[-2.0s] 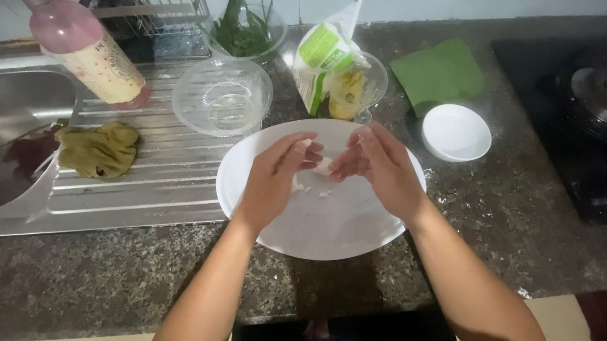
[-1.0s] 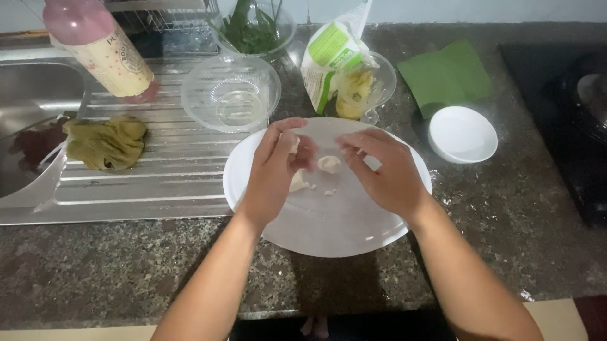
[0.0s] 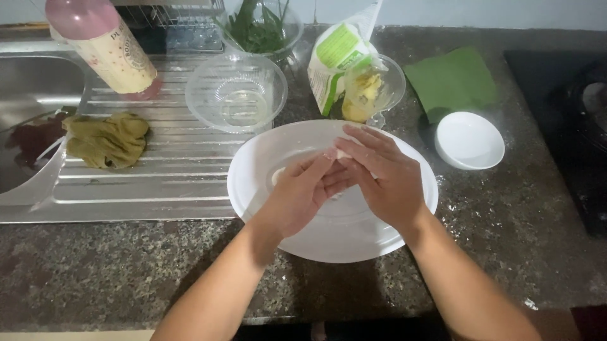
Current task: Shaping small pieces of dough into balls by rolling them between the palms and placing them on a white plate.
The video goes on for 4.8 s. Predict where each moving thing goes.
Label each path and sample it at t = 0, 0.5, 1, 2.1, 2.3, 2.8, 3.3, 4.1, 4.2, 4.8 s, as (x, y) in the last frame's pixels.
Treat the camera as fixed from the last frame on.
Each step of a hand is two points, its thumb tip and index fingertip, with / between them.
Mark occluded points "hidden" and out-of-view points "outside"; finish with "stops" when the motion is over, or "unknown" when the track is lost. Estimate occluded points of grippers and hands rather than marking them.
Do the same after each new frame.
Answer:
left hand: (331, 152)/(357, 154) (338, 151)/(354, 151) (326, 157)/(353, 166) (331, 156)/(339, 139) (329, 156)/(335, 138) (335, 158)/(339, 130) (335, 157)/(334, 123) (351, 156)/(358, 148) (346, 157)/(353, 148) (352, 161)/(359, 162)
right hand: (346, 162)/(338, 142) (340, 170)/(337, 140) (340, 167)/(338, 147) (344, 168)/(336, 148) (346, 170)/(338, 149) (343, 171)/(343, 158) (335, 175)/(339, 158) (339, 170)/(341, 155) (343, 170)/(340, 158) (342, 170)/(344, 145)

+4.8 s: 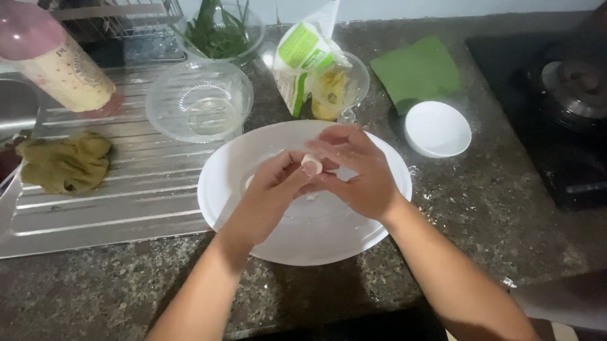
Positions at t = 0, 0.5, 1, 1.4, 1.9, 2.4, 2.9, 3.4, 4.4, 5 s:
left hand: (316, 162)/(326, 161) (319, 161)/(331, 167) (307, 153)/(331, 156) (315, 155)/(331, 155) (312, 150)/(325, 180) (319, 157)/(334, 187) (310, 157)/(330, 181) (298, 160)/(323, 169) (303, 154)/(332, 157) (302, 159)/(334, 165)
right hand: (310, 172)/(309, 146) (307, 173)/(307, 156) (310, 174)/(301, 150) (315, 170)/(309, 150) (305, 173)/(296, 141) (309, 176)/(300, 150) (309, 174)/(300, 151) (320, 166)/(310, 152) stops

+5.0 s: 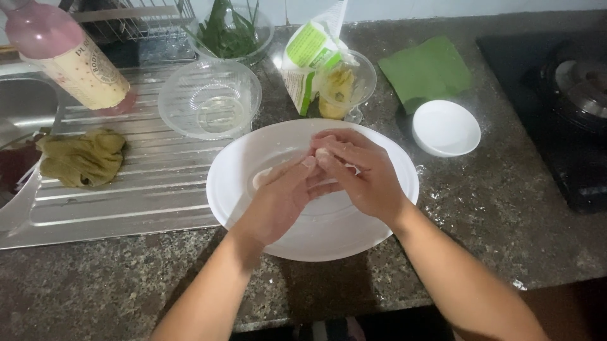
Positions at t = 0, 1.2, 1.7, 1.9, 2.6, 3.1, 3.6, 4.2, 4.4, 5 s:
small white dough piece: (322, 154) (316, 162) (310, 156) (311, 153) (316, 156) (322, 158) (312, 158) (320, 161) stops
left hand: (307, 154)/(339, 161) (304, 151)/(329, 154) (308, 149)/(325, 145) (304, 147)/(325, 142) (304, 151)/(320, 136) (325, 154)/(345, 149) (315, 150)/(335, 149) (329, 169)/(347, 159) (313, 168)/(328, 169) (311, 152)/(336, 162)
right hand: (321, 160)/(312, 146) (324, 176)/(308, 148) (319, 184)/(314, 136) (320, 172)/(315, 135) (320, 173)/(317, 138) (327, 167)/(321, 147) (318, 174)/(308, 149) (325, 165)/(313, 145) (330, 174)/(316, 144) (321, 170)/(309, 144)

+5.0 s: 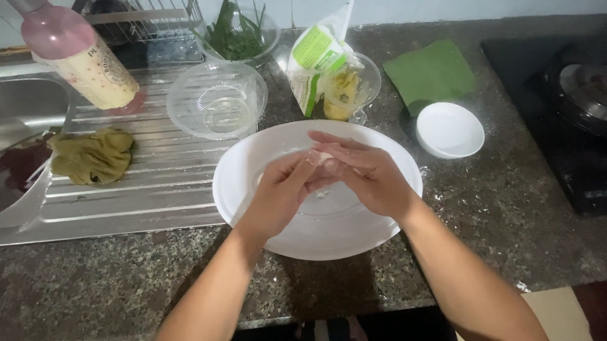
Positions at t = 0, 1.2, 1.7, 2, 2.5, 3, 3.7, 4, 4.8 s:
small white dough piece: (322, 157) (315, 158) (325, 158) (332, 158) (327, 160) (323, 160) (323, 164) (320, 170) (316, 175)
left hand: (317, 151)/(342, 161) (316, 145)/(331, 169) (310, 147)/(344, 160) (323, 150)/(354, 164) (325, 160)/(345, 159) (317, 151)/(339, 147) (305, 146)/(311, 119) (299, 140)/(329, 137) (293, 148)/(319, 126)
right hand: (326, 169)/(316, 144) (321, 182)/(317, 137) (322, 171)/(313, 156) (327, 166)/(319, 145) (323, 177)/(313, 145) (323, 175)/(313, 148) (328, 170)/(320, 157) (319, 172)/(312, 161) (316, 180)/(307, 170)

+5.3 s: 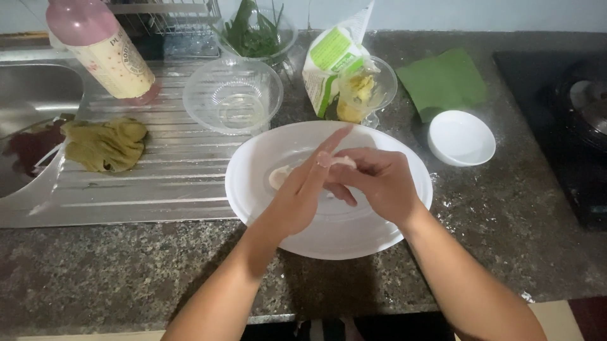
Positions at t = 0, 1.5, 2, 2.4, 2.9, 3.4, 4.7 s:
small white dough piece: (342, 163) (331, 163) (325, 168) (321, 172) (318, 136) hidden (274, 193)
left hand: (314, 160)/(343, 131) (318, 148)/(332, 123) (313, 152)/(337, 126) (300, 154)/(315, 112) (259, 129)/(301, 102) (224, 120)/(267, 85) (243, 131)/(293, 97)
right hand: (333, 169)/(322, 168) (339, 170)/(330, 157) (330, 182)/(321, 166) (330, 179)/(318, 162) (319, 175)/(312, 141) (351, 163)/(329, 128) (280, 241)/(269, 179)

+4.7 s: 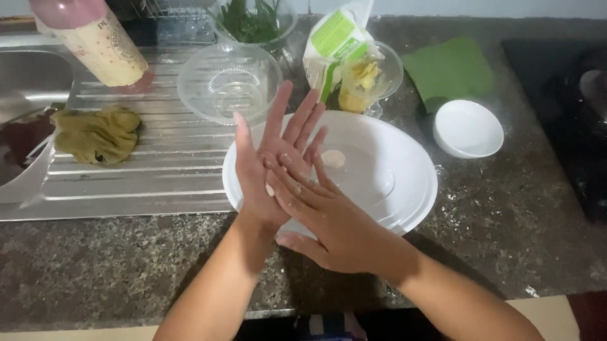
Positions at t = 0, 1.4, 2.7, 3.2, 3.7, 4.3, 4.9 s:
small white dough piece: (271, 188) (303, 167) hidden hidden hidden (307, 142) (328, 145)
left hand: (238, 122)/(290, 85) (271, 121)/(313, 111) (291, 117)/(320, 142) unknown
right hand: (278, 239)/(265, 173) (307, 169)/(305, 153) (345, 150)/(338, 152) (341, 155)/(350, 169) (340, 151)/(339, 160) (328, 158)/(320, 140) (337, 149)/(336, 156)

